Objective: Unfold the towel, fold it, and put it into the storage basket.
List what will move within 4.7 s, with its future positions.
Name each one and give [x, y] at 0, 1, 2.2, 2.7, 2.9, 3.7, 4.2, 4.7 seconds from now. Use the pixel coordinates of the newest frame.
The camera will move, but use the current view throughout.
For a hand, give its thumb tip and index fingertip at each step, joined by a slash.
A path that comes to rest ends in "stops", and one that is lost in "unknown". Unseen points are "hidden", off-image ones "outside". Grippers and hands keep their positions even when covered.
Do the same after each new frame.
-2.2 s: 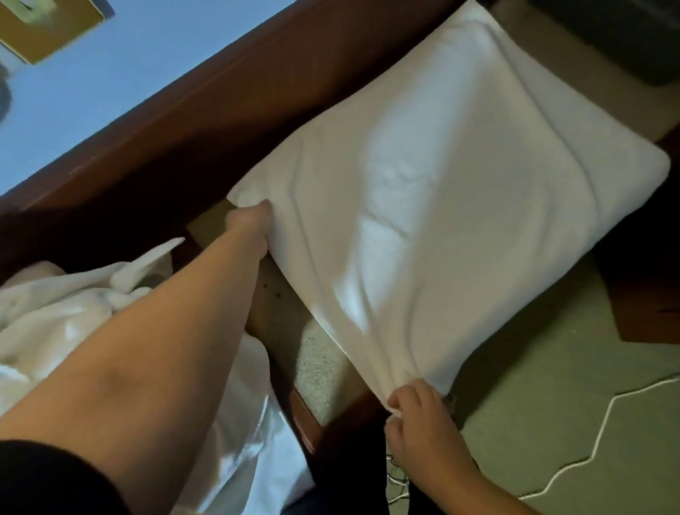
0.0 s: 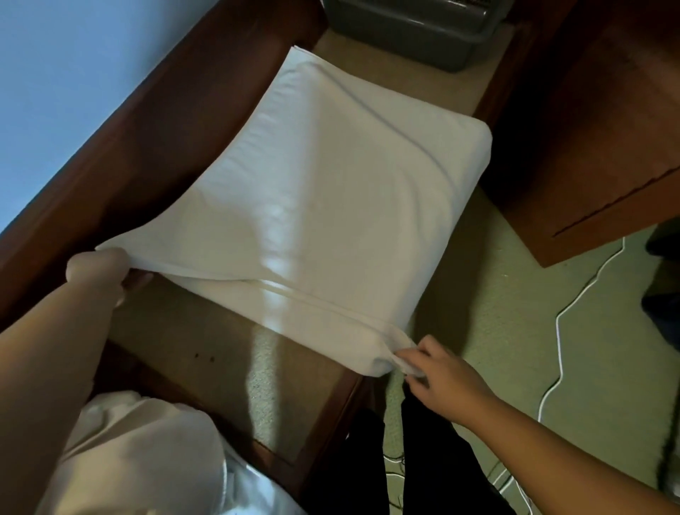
white towel with gold hotel lettering: [329, 212] [320, 223] [368, 176] [369, 175] [368, 172] [371, 170] [355, 176] [347, 163]
left hand: [119, 259]/[110, 257] [100, 252]/[99, 247] [214, 108]/[206, 108] [270, 122]/[249, 106] [286, 152]/[310, 139] [288, 129]/[284, 129] [251, 159]/[225, 161] [220, 180]/[214, 199]
right hand: [408, 379]/[398, 358] [448, 399]/[460, 399] [506, 237]/[506, 219] [500, 220]/[496, 211] [495, 220]/[491, 214] [504, 212]/[504, 207] [451, 229]/[454, 219] [379, 295]/[376, 275]

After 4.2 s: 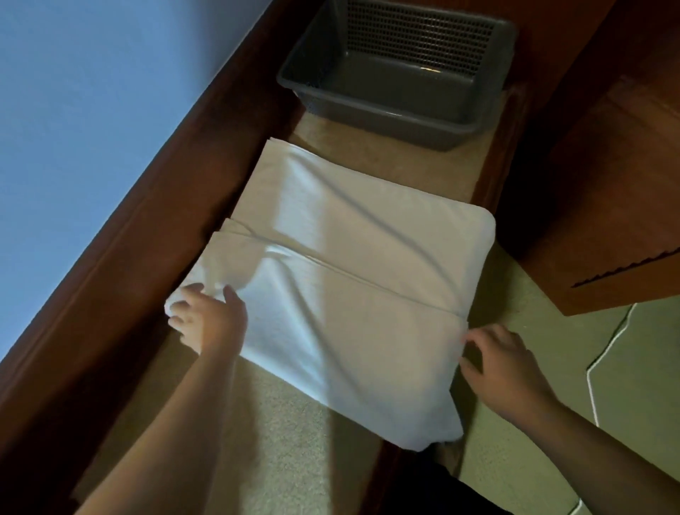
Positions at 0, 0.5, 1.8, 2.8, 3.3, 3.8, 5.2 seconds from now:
white towel with gold hotel lettering: [345, 285] [335, 274] [333, 289] [371, 286] [381, 279] [343, 312] [324, 354]
left hand: [228, 287]/[199, 291] [198, 302]/[195, 319] [238, 296]/[204, 292] [358, 225]/[371, 196] [359, 201]/[364, 187] [239, 218]/[258, 208] [263, 364]/[259, 380]
right hand: [458, 358]/[461, 343] [382, 438]/[376, 416] [410, 360]/[412, 335] [476, 252]/[485, 220] [473, 236]/[488, 227] [494, 325]/[493, 309] [445, 455]/[437, 430]

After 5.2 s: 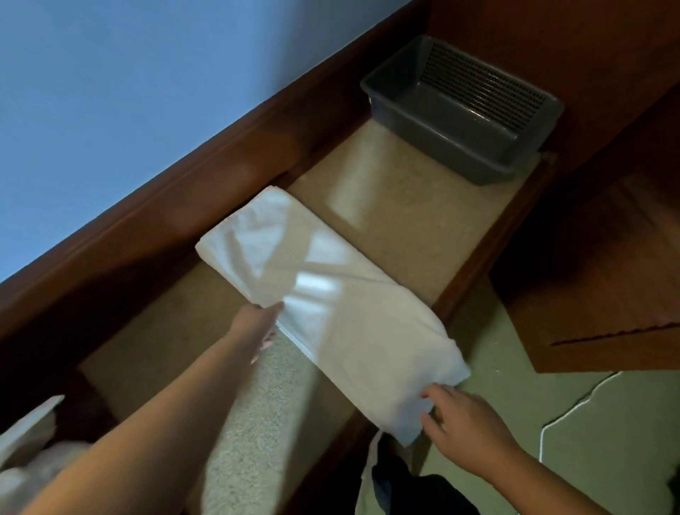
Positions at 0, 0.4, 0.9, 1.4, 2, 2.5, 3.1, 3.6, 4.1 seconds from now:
white towel with gold hotel lettering: [338, 308] [339, 310] [350, 310] [357, 316] [362, 318] [390, 337] [418, 327] [384, 263] [320, 256]
left hand: [282, 304]/[274, 317] [332, 359]/[327, 368] [389, 405]/[382, 427] [407, 441]/[405, 450] [414, 408]/[393, 413] [449, 449]/[440, 448] [419, 439]/[424, 422] [354, 329]/[332, 310] [249, 252]/[243, 257]
right hand: [419, 410]/[416, 393] [440, 345]/[446, 336] [444, 342]/[452, 349] [458, 340]/[465, 345] [458, 350]/[456, 355] [495, 369]/[490, 374] [504, 313]/[495, 331] [429, 221]/[421, 222] [322, 187]/[320, 186]

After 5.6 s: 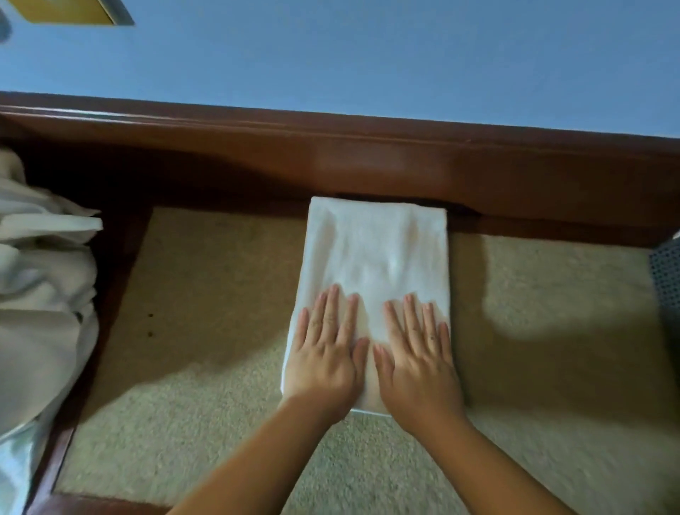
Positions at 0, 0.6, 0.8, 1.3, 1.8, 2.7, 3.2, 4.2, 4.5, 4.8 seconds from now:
white towel with gold hotel lettering: [370, 297] [376, 325] [377, 329] [383, 399] hidden [399, 383] [402, 398] hidden hidden outside
left hand: [360, 336]/[346, 293] [351, 408]/[345, 338] [318, 388]/[339, 333] [307, 396]/[329, 369] outside/[318, 486] [347, 325]/[313, 305] [345, 386]/[313, 387] outside outside outside
right hand: [384, 347]/[395, 307] [395, 413]/[400, 356] [416, 409]/[406, 355] [443, 436]/[421, 393] outside [454, 341]/[467, 323] [465, 383]/[461, 402] outside outside outside

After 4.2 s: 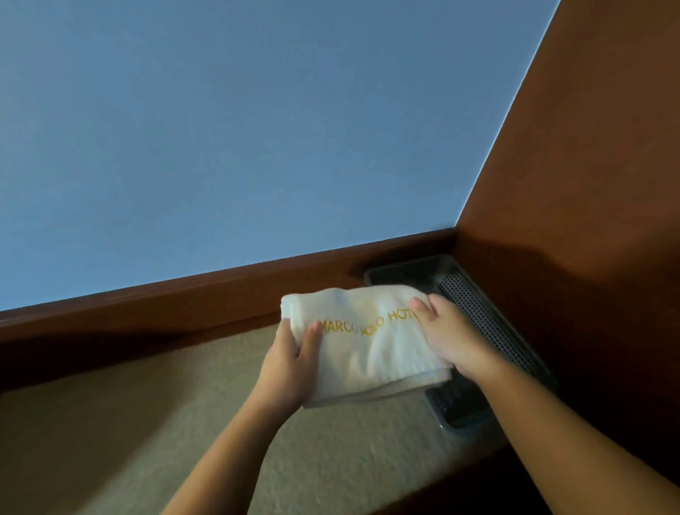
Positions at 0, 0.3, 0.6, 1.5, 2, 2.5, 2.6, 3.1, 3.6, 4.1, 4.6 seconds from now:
white towel with gold hotel lettering: [367, 342] [454, 291] [465, 329] [450, 347] [448, 338] [447, 337] [447, 333] [451, 335] [453, 334] [438, 348] [438, 348]
left hand: [317, 321]/[312, 325] [421, 292]/[415, 289] [434, 328]/[428, 337] [428, 376]/[410, 325] [434, 368]/[412, 314] [443, 385]/[424, 345] [454, 389]/[442, 371] [483, 396]/[463, 383] [484, 383]/[467, 378] [184, 479]/[147, 457] outside
right hand: [413, 297]/[418, 319] [495, 265]/[492, 279] [492, 311]/[488, 316] [499, 377]/[449, 325] [488, 373]/[446, 311] [491, 357]/[472, 338] [487, 365]/[483, 365] [487, 388]/[479, 381] [478, 377]/[476, 373] [251, 415]/[237, 367] outside

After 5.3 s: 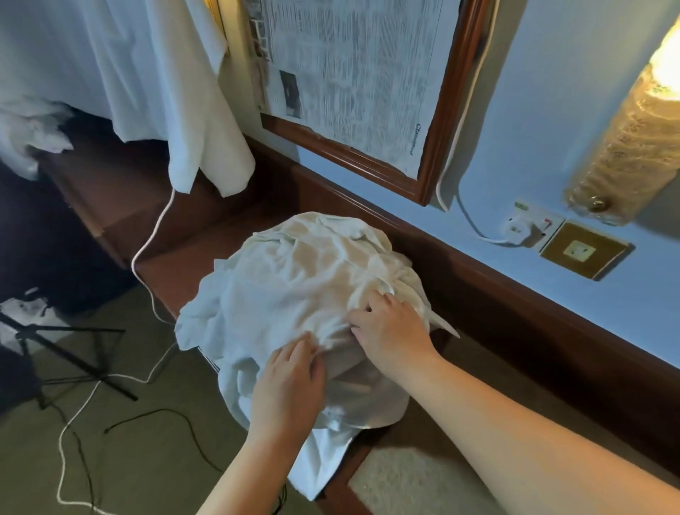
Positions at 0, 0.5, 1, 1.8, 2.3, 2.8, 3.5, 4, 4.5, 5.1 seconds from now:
white towel: [303, 297] [356, 302] [601, 222] outside outside hidden outside hidden outside hidden
left hand: [318, 361]/[317, 347] [392, 160]/[383, 162] [584, 98]/[552, 93] unknown
right hand: [358, 323]/[352, 319] [455, 164]/[446, 178] unknown

